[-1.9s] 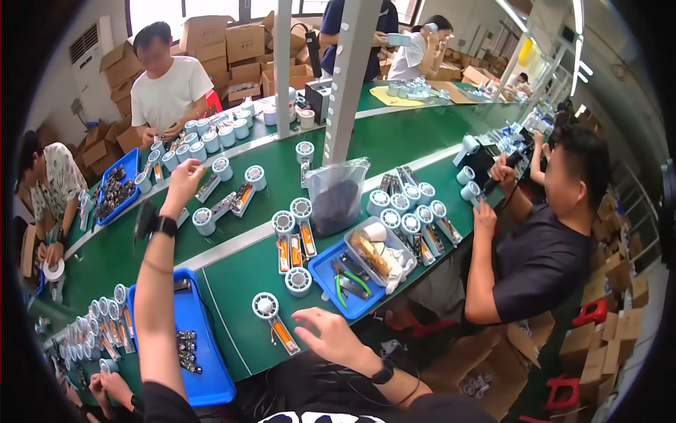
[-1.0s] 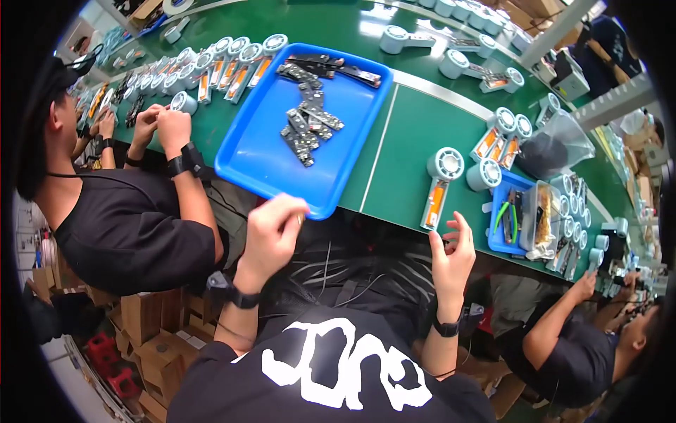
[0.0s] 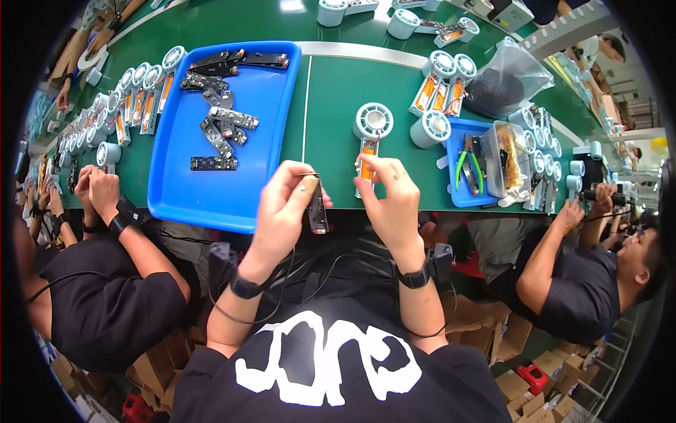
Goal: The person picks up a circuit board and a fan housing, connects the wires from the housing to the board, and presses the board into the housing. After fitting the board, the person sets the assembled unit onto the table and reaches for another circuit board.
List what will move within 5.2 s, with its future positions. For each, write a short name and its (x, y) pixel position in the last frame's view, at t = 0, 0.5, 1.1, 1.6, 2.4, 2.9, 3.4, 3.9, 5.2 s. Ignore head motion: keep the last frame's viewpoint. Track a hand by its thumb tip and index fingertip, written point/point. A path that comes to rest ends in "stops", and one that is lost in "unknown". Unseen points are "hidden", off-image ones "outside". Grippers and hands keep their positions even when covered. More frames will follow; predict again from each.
black circuit board: (316, 205) (347, 182) (341, 183) (333, 163) (341, 153) (350, 155) (340, 155) (342, 148) hidden
left hand: (309, 178)/(316, 175) (358, 178)/(359, 164) (344, 178)/(356, 159) (316, 145)/(319, 126) (335, 158)/(327, 127) (355, 168)/(352, 156) (337, 156)/(344, 144) (337, 149)/(345, 148) (335, 159)/(346, 136)
right hand: (362, 177)/(365, 159) (365, 154)/(363, 140) (362, 169)/(359, 160) (360, 168)/(361, 163) (359, 169)/(361, 165) (366, 158)/(366, 150) (360, 154)/(363, 146) (360, 153)/(364, 145) (354, 151)/(358, 148)

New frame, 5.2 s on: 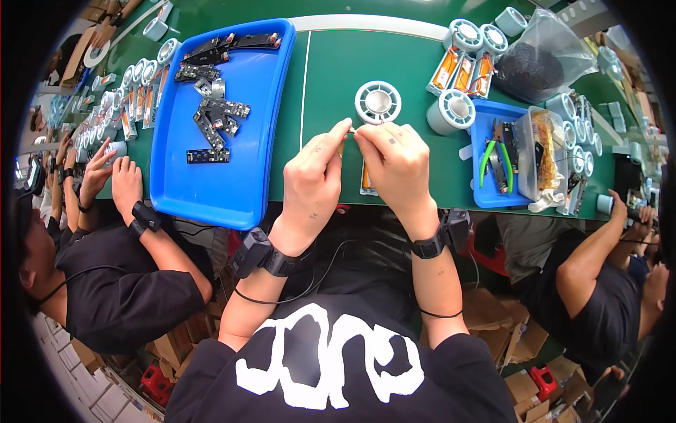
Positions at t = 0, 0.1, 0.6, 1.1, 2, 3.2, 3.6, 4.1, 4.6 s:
black circuit board: hidden hidden hidden hidden (400, 176) (410, 161) (408, 157) stops
left hand: (337, 146)/(347, 120) (339, 146)/(351, 120) (333, 149)/(350, 126) (345, 157)/(362, 134) (347, 192)/(357, 157) (382, 148)/(385, 140) (386, 152)/(386, 143) (391, 151)/(391, 145) (393, 154)/(394, 146)
right hand: (359, 138)/(362, 134) (361, 137)/(364, 134) (359, 142)/(365, 137) (362, 151)/(369, 139) (382, 190)/(401, 145) (406, 168)/(409, 138) (403, 167)/(409, 138) (404, 169)/(410, 140) (400, 173)/(411, 146)

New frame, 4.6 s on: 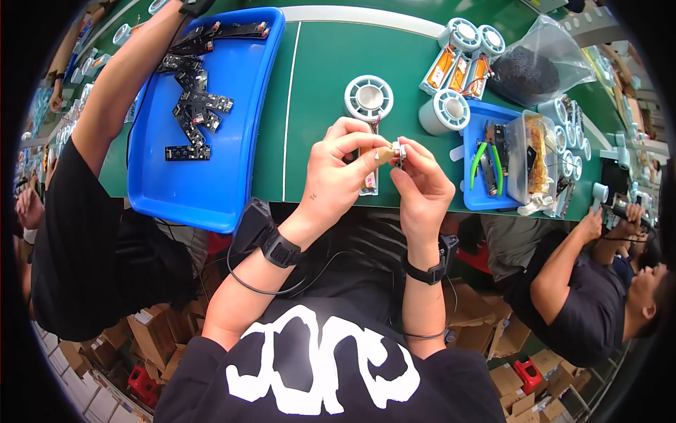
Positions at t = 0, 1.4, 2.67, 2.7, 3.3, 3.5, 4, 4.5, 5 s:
left hand: (384, 153)/(385, 144) (373, 156)/(370, 137) (393, 151)/(394, 145) stops
right hand: (389, 172)/(402, 146) (390, 169)/(390, 140) (408, 169)/(412, 148) (408, 169)/(412, 148) (410, 170)/(408, 149) (409, 169)/(405, 148) unknown

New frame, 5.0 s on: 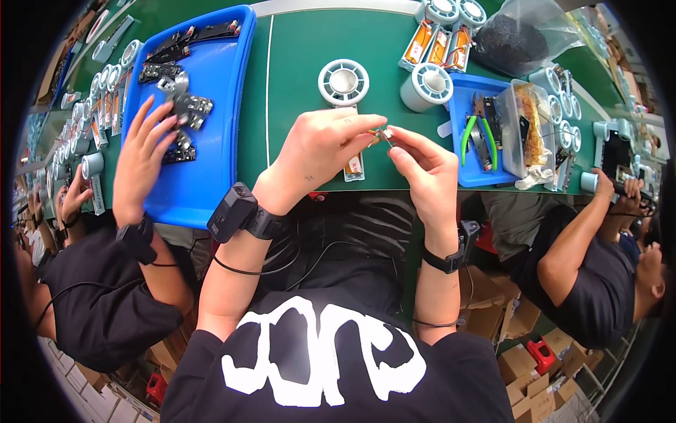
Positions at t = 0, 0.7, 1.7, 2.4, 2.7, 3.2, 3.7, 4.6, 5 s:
light blue fan housing: (346, 107) (346, 107) (346, 107) (346, 107) (346, 107) (324, 110) (304, 110) (292, 111) (288, 111)
black circuit board: (388, 139) (385, 139) (381, 137) (372, 133) (368, 131) (367, 138) (359, 136) (362, 138) (352, 139)
left hand: (373, 137)/(376, 125) (368, 138)/(374, 128) (336, 121)/(338, 107) (353, 125)/(348, 113) (344, 132)/(345, 114) (339, 147)/(342, 117) (329, 149)/(344, 124) (343, 155)/(352, 117) (327, 154)/(342, 121)
right hand: (391, 150)/(388, 128) (394, 148)/(385, 133) (381, 125)/(372, 108) (372, 137)/(373, 117) (368, 138)/(369, 116) (362, 132)/(365, 110) (357, 132)/(362, 111) (367, 152)/(375, 123) (347, 161)/(367, 145)

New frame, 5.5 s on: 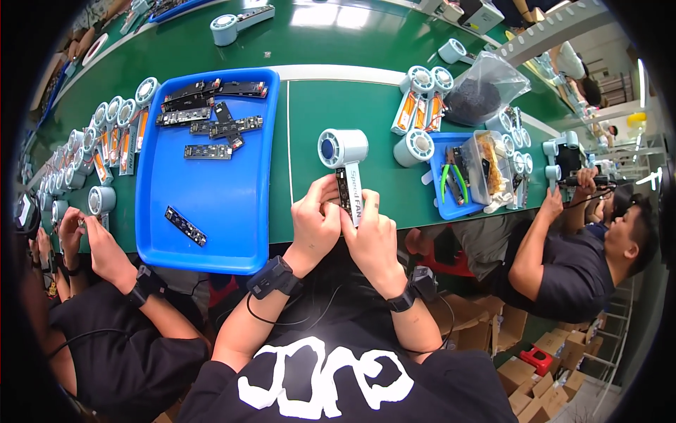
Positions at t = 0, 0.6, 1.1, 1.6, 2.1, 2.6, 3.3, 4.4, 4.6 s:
light blue fan housing: (348, 171) (335, 5) (372, 5) stops
light blue fan housing: (413, 95) (413, 95) (406, 98) (356, 163) (350, 171) stops
black circuit board: (208, 152) (208, 152) (208, 152) (208, 152) (209, 173) (344, 255) (331, 232) (332, 189) (332, 192)
left hand: (329, 200)/(335, 174) (333, 192)/(335, 167) (333, 186)/(336, 169) (315, 223)/(317, 197) (206, 182)/(202, 173) (319, 259)/(322, 253) (322, 210)/(325, 192) (335, 191)/(330, 169) (337, 198)/(333, 176)
right hand: (343, 211)/(359, 197) (322, 36)/(341, 32) (401, 76)/(406, 72) (351, 148)/(353, 130) (337, 235)/(346, 211) (363, 252)/(361, 247) (357, 199)/(363, 185) (343, 180)/(344, 176) (345, 187)/(344, 180)

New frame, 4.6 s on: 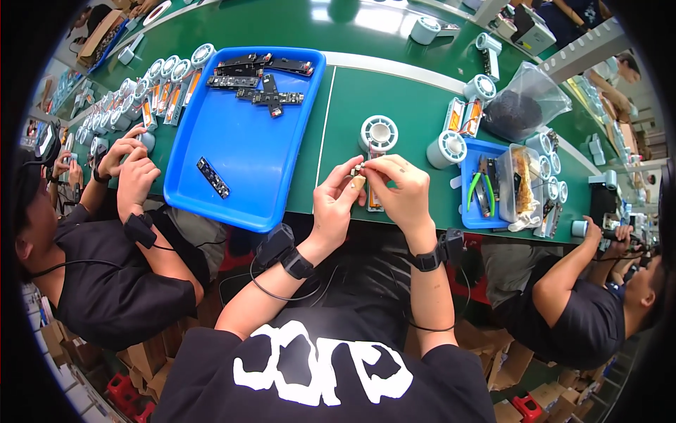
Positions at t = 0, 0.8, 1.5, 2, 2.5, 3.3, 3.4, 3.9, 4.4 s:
black circuit board: (357, 171) (355, 167) (360, 167) hidden hidden (367, 185) (387, 192) (414, 185) (406, 177)
left hand: (362, 180)/(363, 159) (364, 174)/(365, 155) (362, 175)/(368, 155) (371, 175)/(373, 158) (376, 177)/(382, 160) (353, 170)/(372, 158) (358, 171)/(377, 159) (368, 192)/(379, 181) (369, 183)/(373, 175)
right hand: (371, 169)/(371, 162) (369, 165)/(369, 158) (373, 165)/(374, 161) (383, 163)/(386, 161) (386, 163)/(397, 160) (366, 200)/(379, 178) (375, 191)/(389, 164) (405, 198)/(403, 171) (398, 198)/(398, 180)

